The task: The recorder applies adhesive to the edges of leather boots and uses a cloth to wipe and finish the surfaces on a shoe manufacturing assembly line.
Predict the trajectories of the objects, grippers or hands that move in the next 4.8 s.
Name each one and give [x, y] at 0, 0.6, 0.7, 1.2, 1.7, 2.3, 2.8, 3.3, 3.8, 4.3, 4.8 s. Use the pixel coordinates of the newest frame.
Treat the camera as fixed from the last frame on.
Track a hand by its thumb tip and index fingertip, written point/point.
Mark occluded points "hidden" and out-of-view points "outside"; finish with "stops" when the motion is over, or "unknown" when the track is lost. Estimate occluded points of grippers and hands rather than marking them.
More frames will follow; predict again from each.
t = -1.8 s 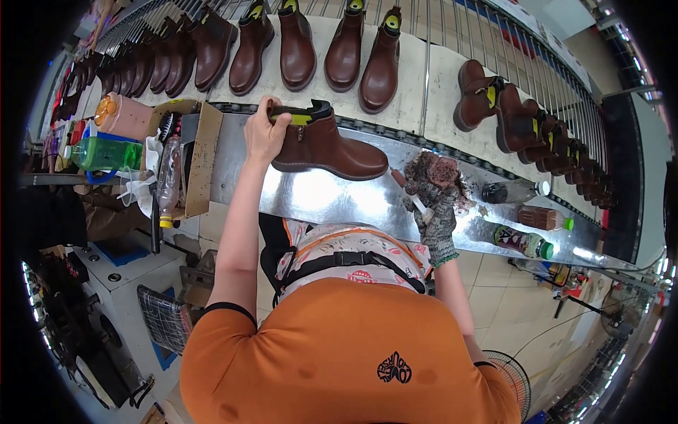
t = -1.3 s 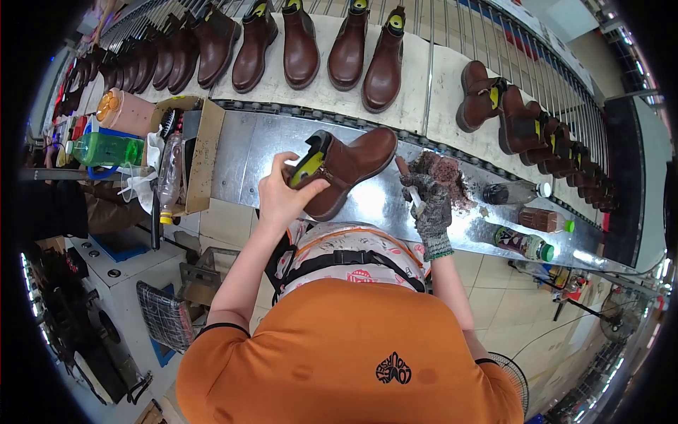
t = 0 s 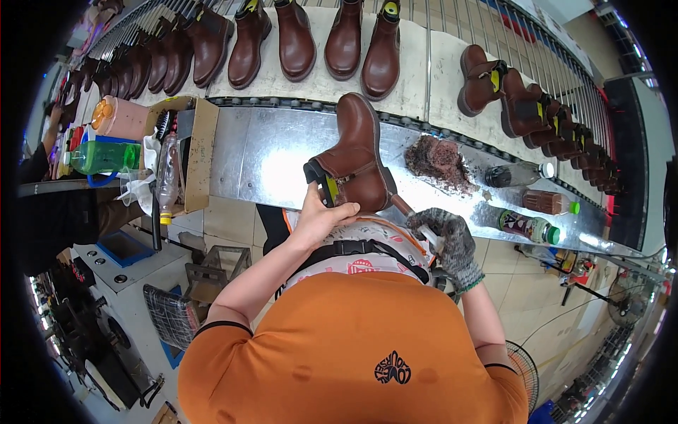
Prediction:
brown leather ankle boot: [353, 161] [350, 153] [348, 150] [429, 65] [443, 62] [443, 69] stops
brown leather ankle boot: [381, 54] [381, 54] [381, 54] [381, 54] [381, 54] [385, 61] [321, 146] [323, 149] [328, 144] [325, 160] [326, 161]
syringe-style adhesive applicator: [413, 218] [419, 226] [427, 225] [437, 194] [433, 199] [430, 197] [439, 205] [439, 207] [435, 202] [434, 180] [406, 177]
left hand: [357, 203]/[334, 182] [347, 177]/[330, 163] [340, 175]/[327, 159] [423, 72]/[411, 56] [445, 62]/[416, 31] [391, 69]/[365, 52] [328, 159]/[309, 138] [323, 69]/[344, 94] [272, 116]/[313, 146] [279, 152]/[315, 172] [281, 161]/[320, 175]
right hand: [437, 224]/[414, 223] [468, 242]/[421, 233] [476, 232]/[437, 223] [422, 208]/[430, 192] [418, 208]/[426, 195] [416, 208]/[421, 198] [426, 212]/[439, 200] [424, 219]/[441, 199] [426, 225]/[443, 200] [439, 222]/[438, 203] [413, 238]/[412, 201]

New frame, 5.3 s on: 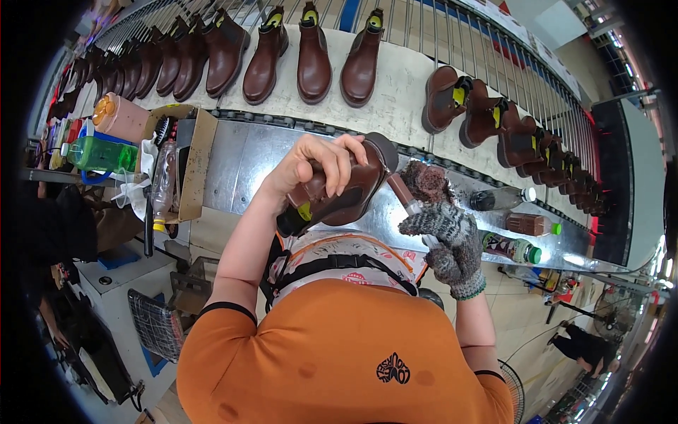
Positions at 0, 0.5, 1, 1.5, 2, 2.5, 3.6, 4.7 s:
brown leather ankle boot: [339, 184] [301, 155] [296, 147] [306, 144] [308, 150] [321, 175] [335, 176] [381, 111]
syringe-style adhesive applicator: [408, 202] [356, 183] [362, 199] [370, 203] [390, 198] [391, 187] [384, 229] [416, 223]
left hand: [294, 176]/[327, 193] [229, 109]/[269, 133] [226, 93]/[256, 107] [253, 91]/[271, 92] [274, 116]/[257, 105] [300, 179]/[271, 168] [331, 229]/[318, 201] [369, 133]/[362, 115]
right hand: [421, 242]/[412, 226] [375, 215]/[362, 205] [372, 211]/[362, 207] [405, 191]/[373, 201] [420, 192]/[391, 197] [394, 197]/[387, 188] [402, 235]/[385, 238] [399, 234]/[420, 216]

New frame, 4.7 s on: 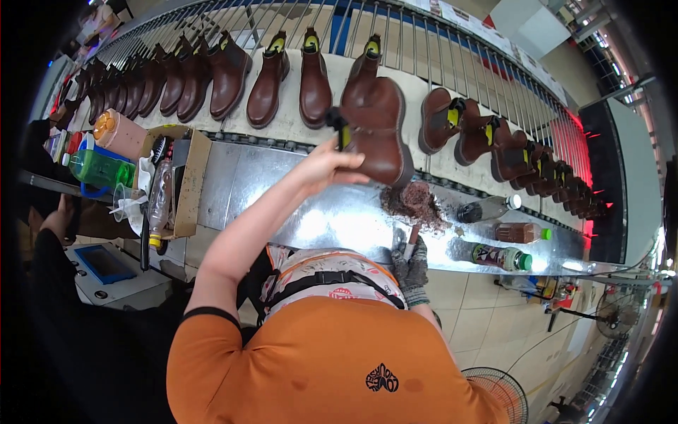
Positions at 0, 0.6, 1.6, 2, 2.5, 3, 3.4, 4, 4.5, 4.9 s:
brown leather ankle boot: [374, 132] [408, 110] stops
brown leather ankle boot: [362, 70] [362, 70] [324, 147] [299, 197] [299, 197] [305, 195] [299, 199] [303, 197] [290, 185] [275, 176]
syringe-style adhesive applicator: [411, 241] [407, 242] [412, 235] [408, 239] [401, 238] [406, 229] [396, 216] [369, 204] [347, 195] [319, 197]
left hand: [363, 154]/[355, 137] [404, 83]/[375, 66] [332, 167]/[320, 141] [289, 210]/[286, 181] [316, 121]/[324, 157] [260, 145]/[288, 187] [267, 162]/[291, 197] [275, 165]/[296, 199] [247, 137]/[274, 177] [222, 127]/[246, 158]
right hand: [395, 252]/[414, 234] [389, 250]/[402, 233] [403, 245]/[402, 242] [393, 243]/[404, 233] [388, 249]/[408, 227] [400, 254]/[401, 245] [395, 247]/[395, 234] [371, 254]/[370, 222] [360, 230]/[350, 217] [330, 225]/[319, 215]

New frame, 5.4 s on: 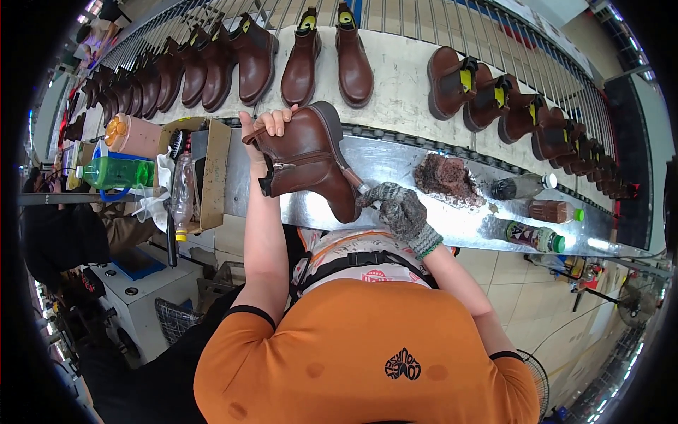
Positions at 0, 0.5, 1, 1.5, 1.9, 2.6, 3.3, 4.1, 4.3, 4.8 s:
brown leather ankle boot: [307, 159] [310, 156] [325, 151] [328, 154] [329, 172] [359, 191] [373, 189] [389, 140] [402, 93] [423, 78]
syringe-style adhesive applicator: [360, 187] [380, 205] [394, 206] [407, 196] [410, 190] [406, 206] [424, 241] [453, 219] [419, 212] [421, 209]
left hand: [238, 112]/[269, 137] [241, 106]/[271, 127] [259, 98]/[292, 98] [284, 112]/[274, 103] [298, 159]/[266, 148] [348, 223]/[331, 196] [368, 217]/[361, 201] [362, 157]/[361, 147] [381, 98]/[374, 91] [395, 60]/[377, 44]
right hand: [378, 204]/[365, 203] [394, 214]/[383, 218] [428, 199]/[396, 208] [440, 190]/[411, 197] [423, 198]/[411, 194] [414, 214]/[405, 212] [427, 265]/[425, 254] [455, 234]/[454, 216] [417, 217]/[415, 209] [407, 219]/[411, 203]

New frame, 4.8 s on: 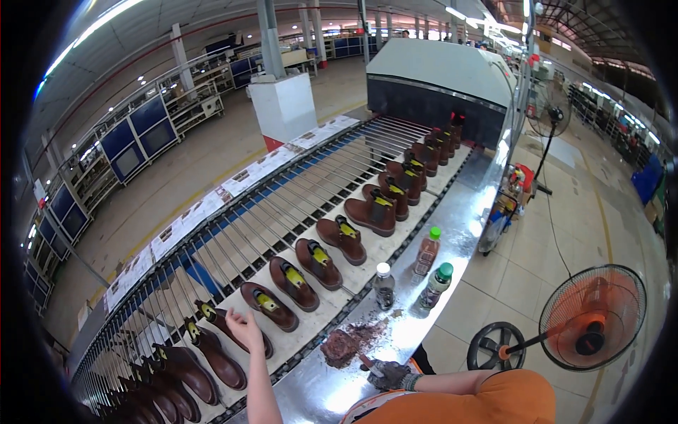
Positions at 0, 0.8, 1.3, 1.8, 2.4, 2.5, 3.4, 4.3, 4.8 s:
brown leather ankle boot: [229, 324] [246, 347] [290, 402] [296, 406] [282, 419] outside outside outside [267, 423]
syringe-style adhesive applicator: [370, 364] [372, 364] hidden hidden hidden [371, 367] [338, 372] [317, 398] [298, 404]
left hand: [247, 313]/[230, 312] [254, 344]/[237, 348] [302, 407]/[278, 403] [246, 373]/[258, 364] [251, 411]/[271, 413] [246, 423]/outside outside outside [226, 422]/outside
right hand: [369, 379]/[362, 367] [371, 379]/[365, 369] [355, 357]/[350, 359] [315, 365]/[309, 367] [363, 369]/[355, 366] [381, 373]/[368, 358] [368, 383]/[357, 379] [350, 412]/[336, 401] [321, 408]/[317, 408]

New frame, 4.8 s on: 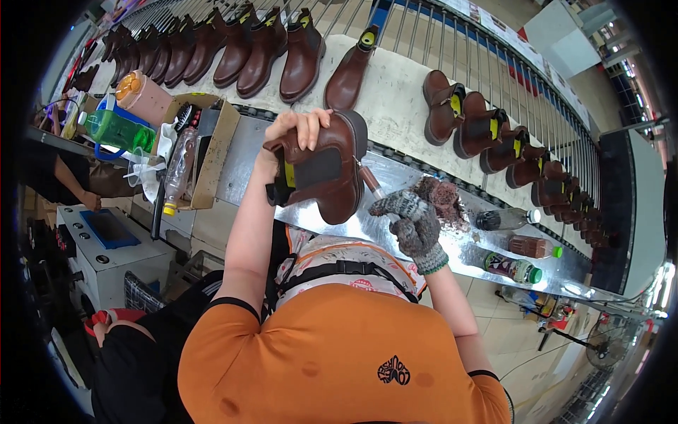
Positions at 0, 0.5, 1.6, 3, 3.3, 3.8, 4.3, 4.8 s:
brown leather ankle boot: [321, 164] [311, 151] [318, 153] [337, 182] [337, 179] [334, 171] [349, 151] [398, 93]
syringe-style adhesive applicator: [375, 188] [368, 199] [392, 209] [384, 212] [386, 232] [390, 235] [425, 231] [421, 233]
left hand: [292, 117]/[301, 151] [271, 88]/[280, 110] [290, 110]/[281, 100] [332, 233]/[326, 208] [338, 225]/[329, 204] [331, 199]/[333, 191] [338, 181]/[339, 161] [408, 107]/[391, 95]
right hand: [393, 218]/[378, 210] [379, 216]/[369, 209] [428, 199]/[394, 208] [408, 204]/[387, 215] [402, 238]/[392, 241] [396, 257]/[389, 251] [409, 246]/[430, 229] [407, 236]/[416, 231]

